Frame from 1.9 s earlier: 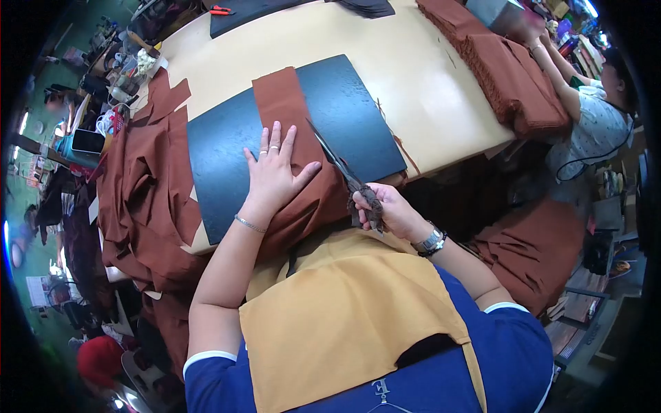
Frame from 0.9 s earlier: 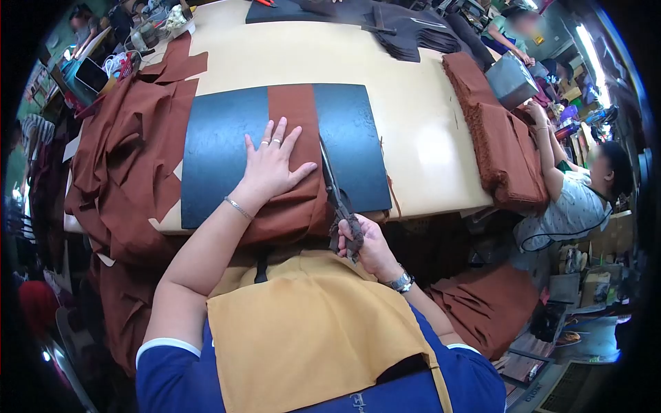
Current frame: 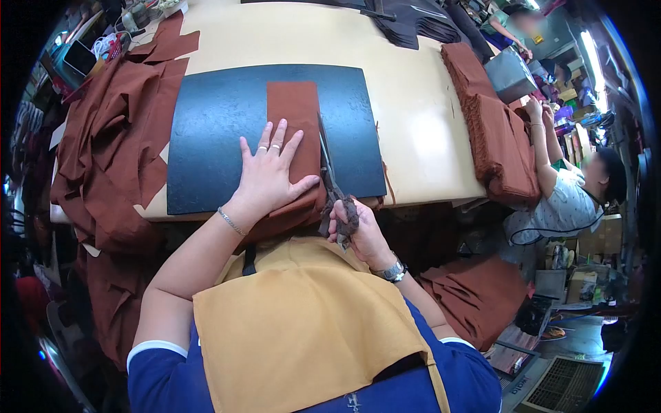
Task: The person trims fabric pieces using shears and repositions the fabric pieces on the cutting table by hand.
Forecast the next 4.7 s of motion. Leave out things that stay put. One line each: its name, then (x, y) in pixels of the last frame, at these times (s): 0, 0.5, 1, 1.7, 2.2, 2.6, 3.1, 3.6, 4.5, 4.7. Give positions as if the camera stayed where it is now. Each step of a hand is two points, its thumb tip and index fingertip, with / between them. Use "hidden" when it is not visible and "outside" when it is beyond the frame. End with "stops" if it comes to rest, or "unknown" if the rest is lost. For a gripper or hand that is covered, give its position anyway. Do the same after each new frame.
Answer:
large shears with cloth-wrapped handles: (330, 182) (331, 181) (330, 182) (334, 181) (338, 182) (341, 179) (363, 186) (441, 155) (454, 154) (454, 154)
rust-brown fabric piece: (293, 196) (295, 201) (294, 201) (293, 212) (296, 213) (293, 193) (187, 174) (127, 121) stops
left hand: (313, 180)/(296, 132) (312, 186)/(299, 139) (309, 153)/(299, 120) (311, 179)/(304, 139) (314, 188)/(308, 147) (288, 176)/(292, 172) (123, 64)/(133, 62) (124, 113)/(101, 84) (223, 213)/(206, 174) (191, 211)/(192, 204)
right hand: (336, 204)/(332, 212) (336, 202)/(331, 210) (334, 202)/(330, 211) (336, 202)/(331, 208) (344, 200)/(338, 207) (351, 199)/(340, 210) (374, 204)/(363, 216) (437, 172)/(437, 176) (376, 233)/(389, 196) (381, 258)/(384, 243)

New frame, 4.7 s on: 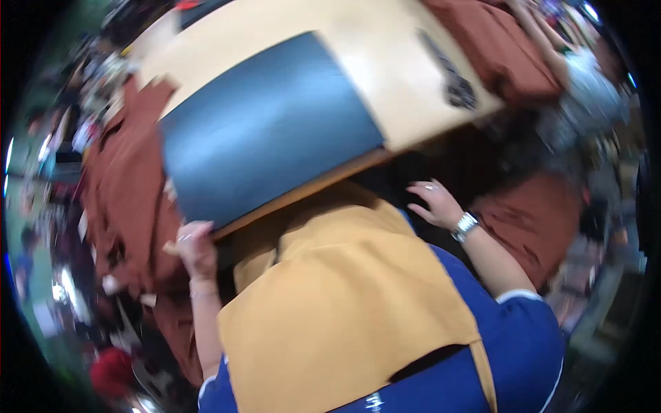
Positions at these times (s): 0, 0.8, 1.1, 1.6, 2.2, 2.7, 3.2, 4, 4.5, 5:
large shears with cloth-wrapped handles: (449, 74) (449, 74) (449, 74) (449, 74) (449, 74) (449, 74) (451, 72) (448, 112) (389, 169) (382, 158)
rust-brown fabric piece: (532, 219) (543, 219) (550, 212) (236, 58) (207, 126) (237, 116) (204, 121) (149, 141) (164, 124) (148, 139)
left hand: (209, 232)/(208, 225) (215, 250)/(206, 242) (219, 258)/(216, 254) (215, 259)/(211, 238) (258, 176)/(228, 134) (240, 160)/(213, 131) (205, 159)/(178, 138) (281, 142)/(280, 101) (306, 118)/(311, 99) (268, 136)/(289, 114)
right hand: (413, 208)/(411, 191) (520, 205)/(522, 204) (568, 176)/(565, 175) (266, 176)/(267, 178) (306, 118)/(318, 116) (274, 14)/(290, 6) (458, 91)/(464, 80) (456, 122)/(449, 134) (421, 183)/(398, 207) (411, 167)/(391, 191)

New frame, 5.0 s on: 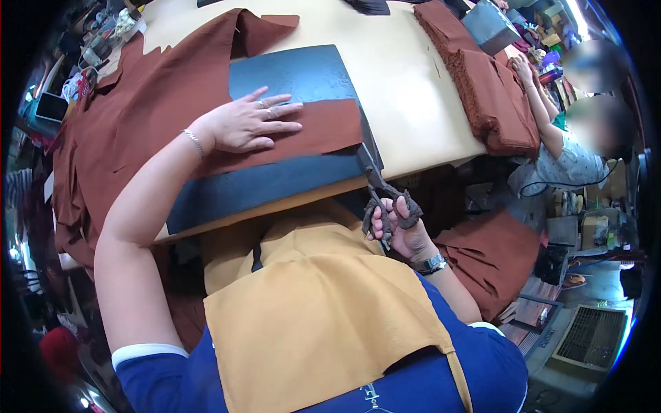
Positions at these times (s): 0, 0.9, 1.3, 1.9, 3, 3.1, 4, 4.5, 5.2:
large shears with cloth-wrapped handles: (376, 183) (323, 144) (336, 118) (357, 152) (370, 169) (370, 169) (371, 170) (373, 167) (372, 155)
rust-brown fabric piece: (176, 108) (201, 112) (197, 110) (192, 115) (186, 106) (187, 104) (192, 105) stops
left hand: (271, 139)/(297, 122) (303, 129)/(301, 98) (306, 132)/(298, 102) (285, 129)/(298, 101) (270, 141)/(295, 112) (271, 140)/(296, 110) (276, 150)/(304, 119) (280, 154)/(308, 123) (284, 162)/(314, 130)
right hand: (405, 195)/(381, 215) (344, 156)/(314, 180) (356, 117)/(326, 139) (386, 161)/(357, 185) (378, 183)/(372, 197) (377, 186)/(375, 198) (378, 185)/(376, 198) (379, 183)/(375, 197) (379, 171)/(375, 185)

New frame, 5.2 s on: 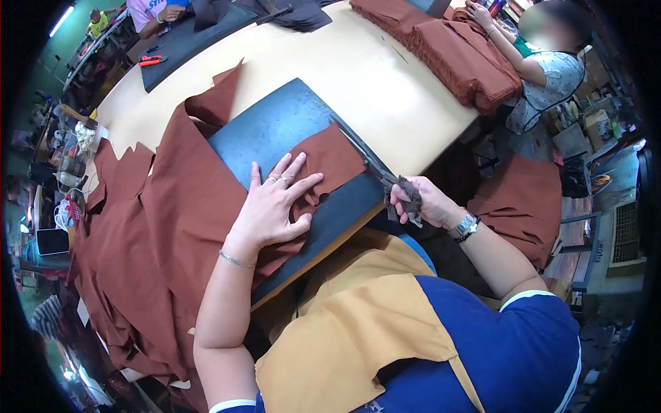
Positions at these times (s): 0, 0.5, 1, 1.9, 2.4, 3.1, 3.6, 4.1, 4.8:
large shears with cloth-wrapped handles: (380, 172) (400, 168) (418, 154) (432, 201) (413, 198) (411, 198) (406, 198) (404, 197) (399, 197)
rust-brown fabric piece: (196, 201) (205, 218) (267, 154) (222, 155) (225, 159) (226, 155) (229, 152) (228, 154) (233, 140)
left hand: (304, 218)/(318, 175) (250, 211)/(228, 177) (291, 186)/(259, 145) (328, 233)/(339, 210) (335, 236)/(343, 210) (336, 236)/(344, 212) (336, 237)/(347, 212) (335, 240)/(349, 212) (334, 215)/(319, 187)
right hand: (395, 186)/(396, 200) (419, 178)/(408, 196) (431, 169)/(420, 180) (475, 201)/(464, 214) (448, 210)/(442, 213) (443, 212)/(445, 212) (443, 210)/(440, 213) (437, 211)/(434, 211) (425, 213)/(428, 214)

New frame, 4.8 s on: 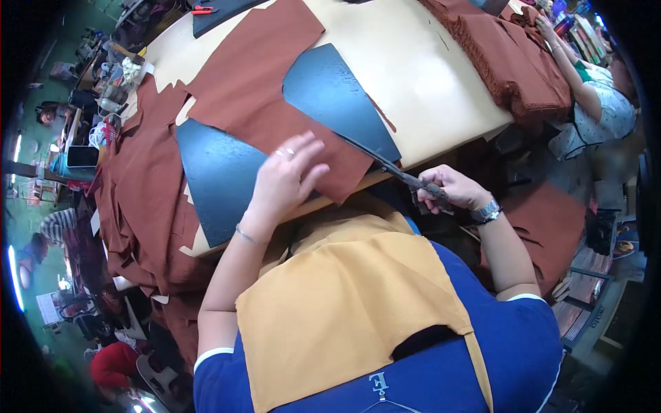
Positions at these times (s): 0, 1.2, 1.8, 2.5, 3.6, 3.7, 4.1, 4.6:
large shears with cloth-wrapped handles: (398, 172) (391, 168) (386, 169) (382, 168) (367, 172) (363, 171) (366, 179) (357, 175)
rust-brown fabric piece: (248, 88) hidden hidden (264, 92) (269, 103) (269, 103) (270, 101) (264, 108)
right hand: (418, 196)/(423, 198) (409, 189)/(412, 191) (405, 187)/(409, 191) (398, 186)/(404, 192) (388, 196)/(392, 199) (384, 194)/(387, 197) (379, 199)/(384, 205) (374, 190)/(378, 202)

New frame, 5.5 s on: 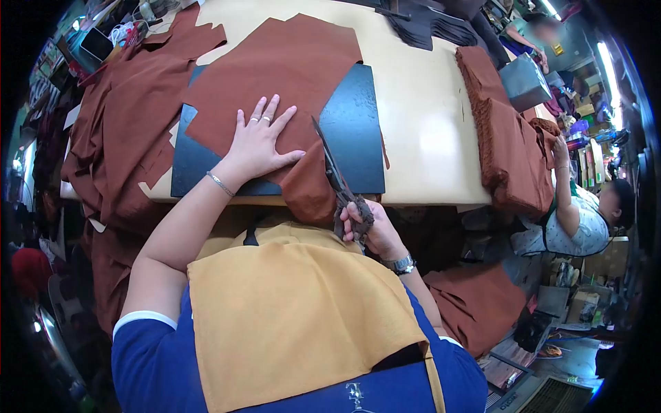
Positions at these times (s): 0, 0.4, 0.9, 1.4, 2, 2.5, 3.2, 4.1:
large shears with cloth-wrapped handles: (337, 183) (341, 184) (340, 182) (340, 182) (342, 183) (344, 184) (344, 190) (345, 197)
rust-brown fabric piece: (274, 98) (267, 100) (269, 102) (261, 110) hidden hidden hidden hidden
left hand: (299, 155)/(292, 107) (302, 159)/(291, 114) (294, 140)/(298, 97) (302, 154)/(296, 107) unknown

